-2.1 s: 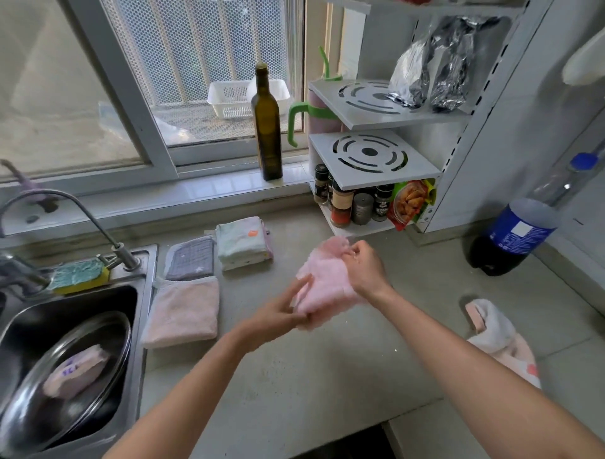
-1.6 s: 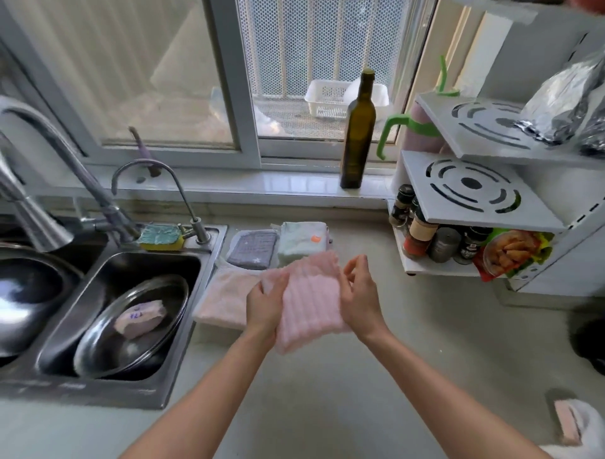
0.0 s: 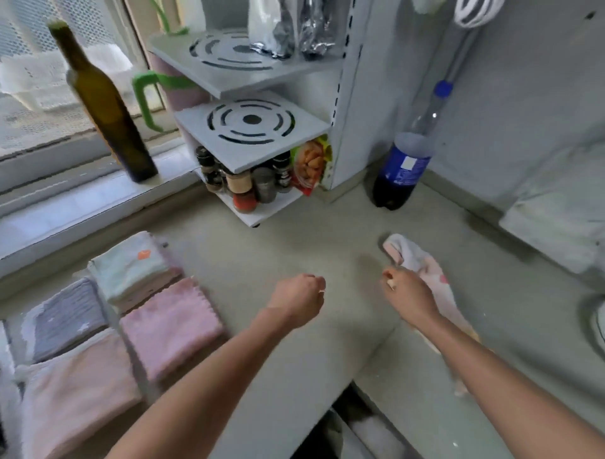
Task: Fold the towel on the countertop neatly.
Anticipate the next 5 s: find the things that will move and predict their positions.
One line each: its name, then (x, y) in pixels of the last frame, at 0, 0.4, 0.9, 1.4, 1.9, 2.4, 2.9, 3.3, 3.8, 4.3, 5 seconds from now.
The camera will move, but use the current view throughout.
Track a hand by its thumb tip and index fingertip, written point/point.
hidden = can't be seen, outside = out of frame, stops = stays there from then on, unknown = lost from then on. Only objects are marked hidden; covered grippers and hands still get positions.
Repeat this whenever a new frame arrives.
peach and white patterned towel: (437, 293) (447, 303) (412, 299) (354, 291) (348, 333) (350, 333) (367, 323) (402, 311) (359, 310) (348, 314) (343, 305)
left hand: (320, 285)/(322, 281) (382, 296)/(387, 274) (359, 264)/(351, 274) (317, 269)/(303, 284) (281, 279)/(275, 262) (356, 304)/(352, 305) (404, 259)/(405, 258) (429, 245)/(430, 241) (338, 256)/(338, 258) (283, 283)/(284, 287) (283, 271)/(293, 269)
right hand: (380, 281)/(386, 285) (428, 301)/(424, 306) (387, 232)/(388, 253) (385, 241)/(391, 265) (394, 268)/(396, 263) (423, 305)/(417, 306) (414, 286)/(419, 281) (502, 274)/(501, 277) (390, 313)/(392, 315) (318, 364)/(300, 329) (343, 355)/(326, 334)

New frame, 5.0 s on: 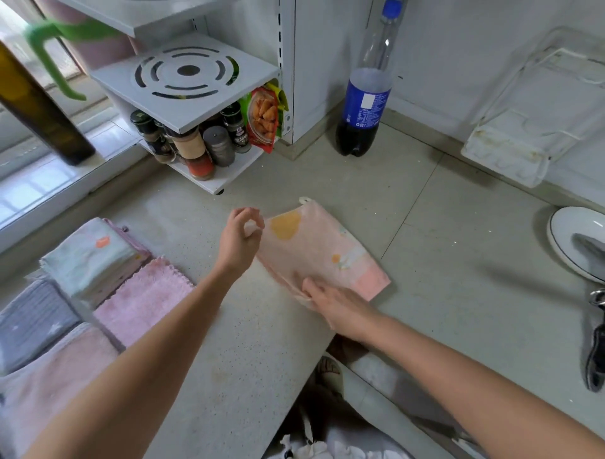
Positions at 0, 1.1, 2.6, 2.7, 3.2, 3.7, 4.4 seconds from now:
peach and white patterned towel: (320, 256) (324, 176) (317, 244) (317, 245) (312, 242) stops
left hand: (253, 234)/(263, 229) (269, 191)/(284, 185) (272, 217)/(267, 221) (271, 217)/(265, 222) (270, 217)/(264, 212) (302, 237)/(292, 216) (269, 230)/(272, 242)
right hand: (326, 302)/(307, 286) (380, 185)/(349, 180) (343, 223)/(356, 227) (345, 221)/(353, 226) (350, 224)/(351, 210) (329, 228)/(332, 210) (317, 245)/(319, 228)

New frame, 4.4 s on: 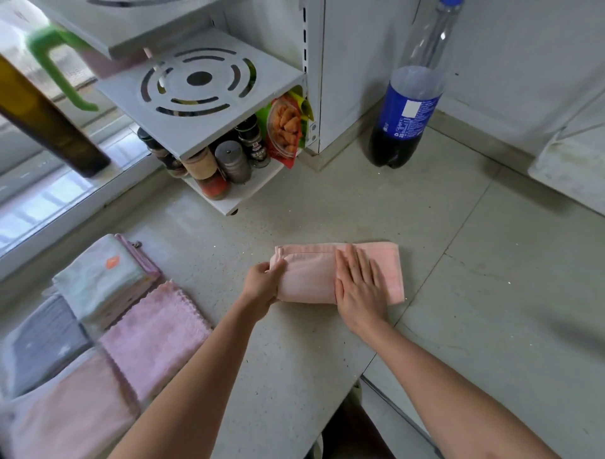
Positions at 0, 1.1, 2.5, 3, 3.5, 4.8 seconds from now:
peach and white patterned towel: (333, 274) (394, 269) (331, 312) (274, 285) (168, 330) outside
left hand: (284, 259)/(288, 271) (368, 254)/(380, 255) (289, 281)/(290, 265) (233, 247)/(225, 221) (171, 296)/(172, 268) outside
right hand: (338, 278)/(342, 255) (394, 243)/(382, 253) (328, 227)/(337, 226) (291, 196)/(292, 211) (215, 255)/(203, 263) (22, 315)/(11, 309)

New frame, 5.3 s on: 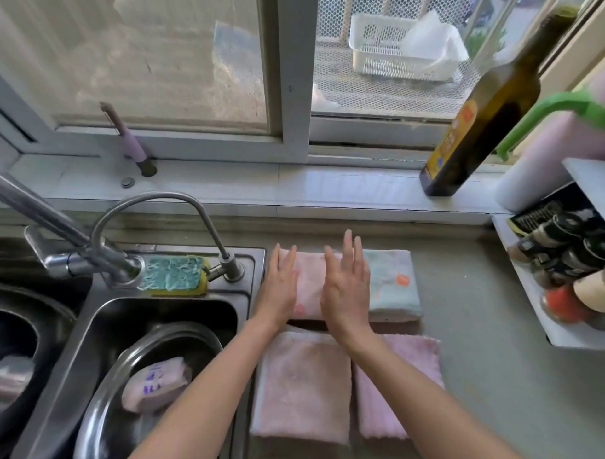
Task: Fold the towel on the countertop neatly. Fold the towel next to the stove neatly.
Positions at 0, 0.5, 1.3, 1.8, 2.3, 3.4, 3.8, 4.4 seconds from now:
peach and white patterned towel: (308, 286) (306, 288) (352, 409) hidden hidden hidden hidden hidden
left hand: (293, 268)/(292, 246) (306, 283)/(297, 254) outside unknown
right hand: (338, 280)/(328, 253) (309, 283)/(322, 267) outside unknown

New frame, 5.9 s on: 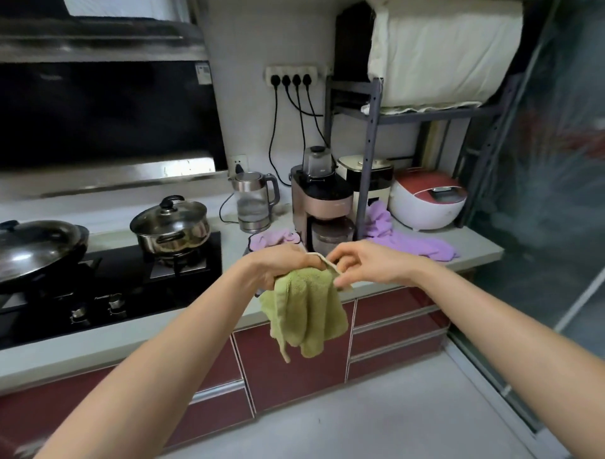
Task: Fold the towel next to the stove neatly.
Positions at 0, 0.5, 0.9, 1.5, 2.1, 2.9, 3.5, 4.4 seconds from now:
green embroidered towel: (304, 310) (368, 325) (448, 416) (377, 364) (316, 282) (257, 236) (251, 210) (259, 245)
left hand: (331, 271)/(319, 280) (356, 329)/(361, 333) (390, 367)/(384, 358) (300, 287)/(306, 286) (284, 254)/(278, 249) (200, 159)/(205, 157) (200, 147)/(203, 145) (233, 266)/(238, 261)
right hand: (329, 288)/(326, 272) (404, 317)/(414, 320) (475, 387)/(474, 381) (405, 291)/(401, 290) (358, 220)/(354, 226) (284, 166)/(278, 157) (264, 152)/(262, 145) (302, 244)/(294, 245)

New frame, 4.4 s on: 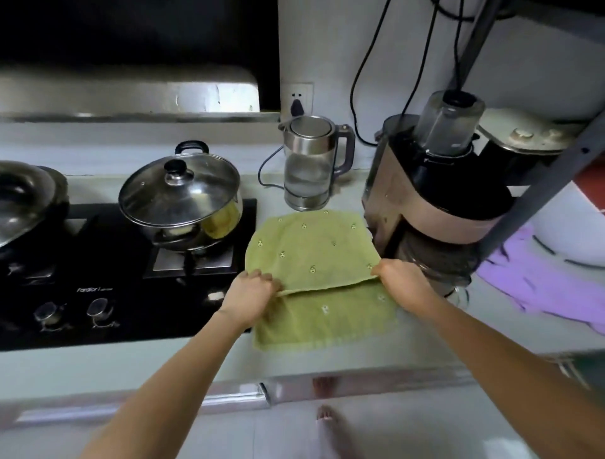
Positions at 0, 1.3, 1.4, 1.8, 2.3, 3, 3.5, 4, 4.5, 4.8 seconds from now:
green embroidered towel: (318, 277) (320, 268) (322, 262) (315, 206) (318, 212) (307, 208) (317, 241) (319, 236) (321, 230) (320, 212)
left hand: (270, 294)/(279, 285) (260, 325)/(269, 314) (257, 306)/(267, 296) (239, 191)/(242, 179) (185, 136)/(189, 132) (170, 162)/(182, 162) (210, 178)/(225, 180) (253, 206)/(231, 207) (223, 159)/(226, 148) (238, 205)/(240, 195)
right hand: (387, 277)/(372, 272) (414, 310)/(400, 300) (405, 289)/(400, 279) (381, 169)/(384, 166) (400, 112)/(400, 112) (407, 122)/(407, 122) (430, 133)/(424, 138) (378, 177)/(410, 161) (387, 140)/(387, 144) (407, 187)/(402, 186)

